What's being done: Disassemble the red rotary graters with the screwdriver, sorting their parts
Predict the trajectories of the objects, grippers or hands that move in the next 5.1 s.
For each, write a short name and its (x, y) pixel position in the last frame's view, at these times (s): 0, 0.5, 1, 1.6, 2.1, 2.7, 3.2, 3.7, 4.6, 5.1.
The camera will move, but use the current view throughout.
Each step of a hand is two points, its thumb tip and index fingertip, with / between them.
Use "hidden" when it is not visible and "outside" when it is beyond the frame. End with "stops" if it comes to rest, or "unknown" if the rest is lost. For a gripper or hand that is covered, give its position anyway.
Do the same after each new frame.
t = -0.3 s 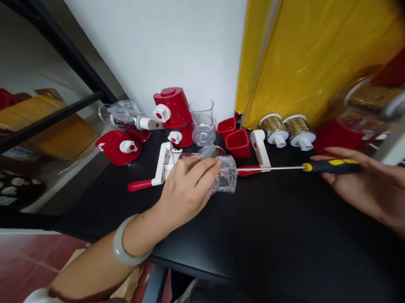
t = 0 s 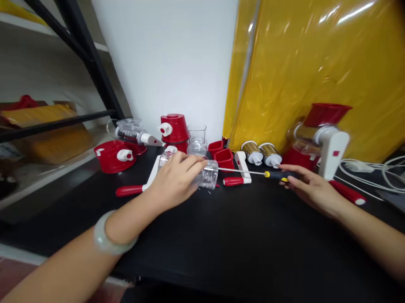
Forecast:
black and yellow screwdriver: (265, 174) (264, 175) (269, 180) (267, 180) (268, 182) stops
clear plastic grater housing: (191, 168) (189, 167) (193, 170) (192, 170) (193, 170) (196, 175) (196, 174) (194, 173) (192, 170) (192, 169)
right hand: (287, 175)/(280, 169) (286, 180)/(278, 171) (282, 189)/(283, 181) (281, 189)/(277, 175) (281, 190)/(280, 177) (284, 191)/(286, 185) (283, 190)/(280, 184) (285, 190)/(281, 177) (284, 191)/(282, 185) (284, 190)/(283, 186)

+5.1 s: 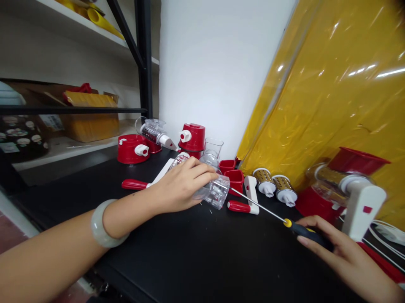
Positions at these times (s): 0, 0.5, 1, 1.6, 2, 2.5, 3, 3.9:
black and yellow screwdriver: (284, 221) (297, 226) (288, 236) (288, 233) stops
clear plastic grater housing: (201, 182) (201, 180) (203, 183) (206, 191) (204, 187) (205, 188) (206, 190) (207, 186)
clear plastic end ring: (221, 192) (221, 192) (223, 196) (227, 204) (229, 202) (230, 203) (231, 207) (235, 207)
left hand: (201, 194)/(217, 177) (202, 190)/(218, 177) (203, 195)/(220, 181) (206, 199)/(225, 188) (210, 200)/(225, 186) (209, 200)/(225, 186) (212, 203)/(226, 190) (207, 194)/(220, 178)
right hand: (299, 237)/(297, 232) (312, 240)/(311, 238) (304, 245)/(303, 241) (268, 237)/(271, 201) (220, 220)/(233, 179) (222, 222)/(236, 186) (223, 224)/(235, 193) (222, 228)/(240, 194)

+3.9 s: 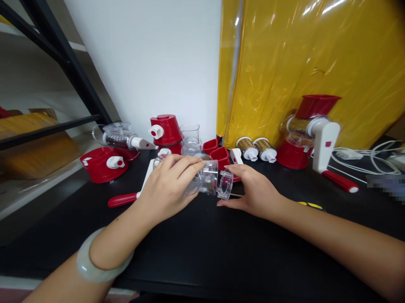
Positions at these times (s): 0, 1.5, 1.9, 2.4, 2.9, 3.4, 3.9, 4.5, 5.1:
clear plastic grater housing: (193, 176) (179, 156) (178, 154) (138, 130) (87, 155) (90, 148) (87, 150) (86, 147) (100, 138)
clear plastic end ring: (225, 184) (197, 198) (201, 187) (216, 175) (193, 173) (175, 172) (173, 179) (167, 185) (158, 196)
left hand: (196, 183)/(203, 165) (179, 166)/(174, 142) (177, 165)/(171, 140) (129, 132)/(104, 117) (73, 158)/(58, 146) (80, 150)/(66, 140) (73, 150)/(61, 139) (71, 148)/(61, 136) (88, 137)/(72, 124)
right hand: (219, 206)/(226, 172) (196, 216)/(197, 188) (198, 199)/(202, 179) (211, 169)/(220, 175) (189, 171)/(192, 169) (174, 166)/(181, 168) (166, 173)/(173, 170) (159, 195)/(166, 177) (155, 185)/(158, 174)

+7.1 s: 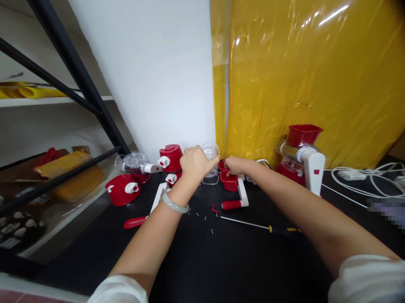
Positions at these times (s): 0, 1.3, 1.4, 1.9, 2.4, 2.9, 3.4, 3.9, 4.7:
black and yellow screwdriver: (266, 228) (266, 228) (266, 228) (266, 228) (266, 228) (266, 228) (266, 228) (266, 217) (265, 202)
white crank handle with red grip: (242, 195) (243, 190) (243, 191) (245, 191) (244, 230) (168, 249) (183, 254) (195, 262) (166, 181)
left hand: (220, 156)/(201, 153) (243, 211)/(238, 205) (240, 207)/(237, 204) (242, 207)/(241, 204) (227, 260)/(232, 258) (145, 293)/(150, 277) (159, 295)/(166, 278) (199, 290)/(210, 240) (176, 184)/(170, 176)
right hand: (227, 175)/(229, 170) (228, 163)/(229, 158) (226, 169)/(227, 164) (225, 173)/(228, 169) (233, 171)/(235, 167) (232, 174)/(234, 169) (229, 248)/(217, 203) (214, 260)/(202, 238) (279, 210)/(276, 203)

